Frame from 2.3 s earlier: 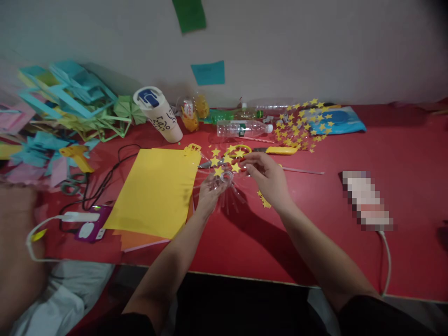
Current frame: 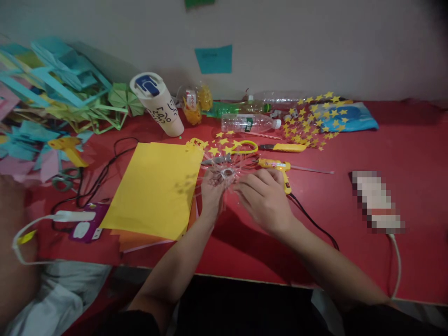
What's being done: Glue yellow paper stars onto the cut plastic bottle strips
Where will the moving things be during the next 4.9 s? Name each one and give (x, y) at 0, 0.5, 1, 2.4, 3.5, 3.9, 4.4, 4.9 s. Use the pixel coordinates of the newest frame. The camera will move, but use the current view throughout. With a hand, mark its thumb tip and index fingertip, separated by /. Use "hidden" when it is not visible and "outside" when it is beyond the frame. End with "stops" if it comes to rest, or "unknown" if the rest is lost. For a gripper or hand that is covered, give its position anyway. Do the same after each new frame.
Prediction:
clear plastic bottle top cut into strips with stars: (227, 173) (233, 176) (232, 176) (234, 175) (237, 176) (235, 176) (235, 178) (235, 180)
left hand: (233, 176)/(221, 171) (240, 181)/(225, 173) (242, 183)/(225, 175) (239, 184)/(224, 176) (244, 183)/(229, 177) (238, 183)/(226, 172) (232, 186)/(223, 175) (213, 192)/(212, 162)
right hand: (235, 186)/(234, 190) (246, 184)/(241, 182) (247, 190)/(239, 192) (246, 189)/(237, 185) (253, 193)/(248, 187) (270, 163)/(268, 158) (255, 176)/(247, 177) (254, 178)/(246, 179)

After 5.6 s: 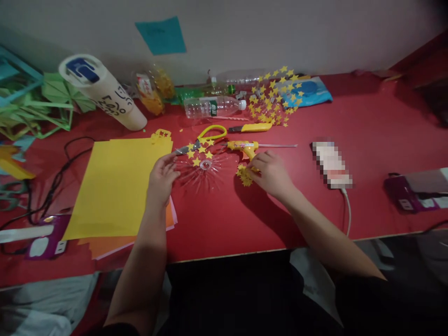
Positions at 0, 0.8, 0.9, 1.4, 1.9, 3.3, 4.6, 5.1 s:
yellow hot glue gun with sticker: (245, 147) (245, 147) (245, 147) (245, 147) (246, 148) (264, 163) (263, 172) (263, 172)
small yellow paper star: hidden hidden (243, 168) (239, 175) (238, 178) (230, 173) (211, 160) (211, 159)
left hand: (181, 171)/(175, 156) (235, 180)/(236, 186) (235, 180)/(237, 184) (237, 179)/(237, 178) (233, 180)/(233, 185) (227, 175)/(229, 180) (208, 166)/(213, 168) (208, 166)/(213, 168)
right hand: (248, 167)/(247, 171) (242, 167)/(241, 172) (245, 166)/(242, 171) (242, 175)/(241, 182) (246, 156)/(258, 159) (243, 174)/(246, 176) (245, 184)/(247, 187) unknown

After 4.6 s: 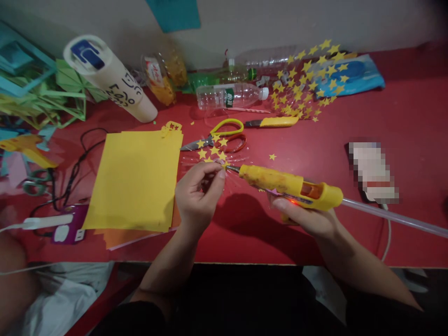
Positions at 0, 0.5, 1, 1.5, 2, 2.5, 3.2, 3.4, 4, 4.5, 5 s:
yellow hot glue gun with sticker: (290, 189) (291, 188) (291, 188) (291, 189) (309, 167) (281, 131) (272, 143) stops
small yellow paper star: (225, 165) (225, 165) (225, 164) (225, 165) (225, 168) (223, 175) (244, 193) (249, 200) (248, 195) (245, 180) (231, 176)
left hand: (220, 172)/(226, 175) (221, 172)/(227, 175) (220, 171)/(227, 173) (221, 171)/(226, 173) (218, 173)/(224, 174) (217, 178)/(219, 180) (243, 195)/(237, 195) (245, 202)/(246, 203) (246, 197)/(247, 201) (217, 173)/(214, 165) (219, 172)/(221, 169)

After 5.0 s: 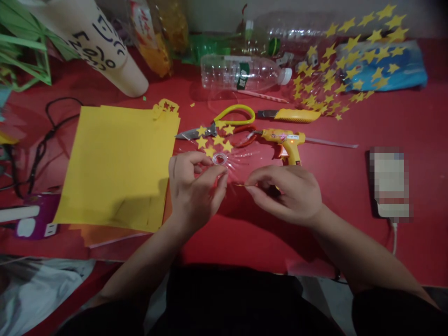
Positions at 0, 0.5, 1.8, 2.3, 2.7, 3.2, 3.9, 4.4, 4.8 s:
small yellow paper star: (239, 185) (240, 188) (239, 183) (238, 182) (234, 183) (233, 179) (228, 176) stops
left hand: (223, 174)/(227, 171) (227, 185)/(239, 183) (230, 184)/(235, 182) (228, 184)/(236, 184) (223, 179)/(233, 182) (224, 177)/(231, 180) (220, 177)/(225, 176) (219, 179)/(224, 178) (219, 180)/(226, 170)
right hand: (249, 184)/(247, 192) (246, 190)/(245, 196) (242, 183)/(242, 180) (244, 181)/(245, 183) (246, 190)/(237, 184) (248, 187)/(238, 184) (248, 180)/(240, 178) (233, 181)/(236, 182) (237, 179)/(233, 173)

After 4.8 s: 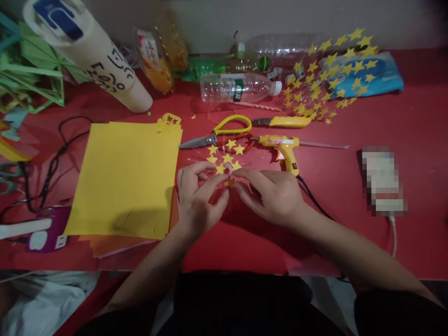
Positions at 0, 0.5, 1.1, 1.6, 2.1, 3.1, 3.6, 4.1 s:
yellow hot glue gun with sticker: (281, 146) (281, 146) (281, 146) (281, 146) (281, 146) (281, 146) (289, 141) (387, 140)
small yellow paper star: hidden hidden hidden hidden (277, 176) (263, 208) (253, 185) (287, 179)
left hand: (222, 184)/(229, 175) (220, 188)/(224, 178) (214, 179)/(213, 170) (212, 165)/(210, 147) (210, 163)/(215, 151) (255, 203)/(256, 214) (243, 182)/(244, 194) (270, 176)/(275, 190)
right hand: (240, 182)/(235, 177) (270, 171)/(261, 169) (266, 177)/(270, 179) (263, 181)/(264, 180) (278, 179)/(278, 182) (278, 181)/(274, 182) (289, 150)/(293, 155) (318, 176)/(307, 171)

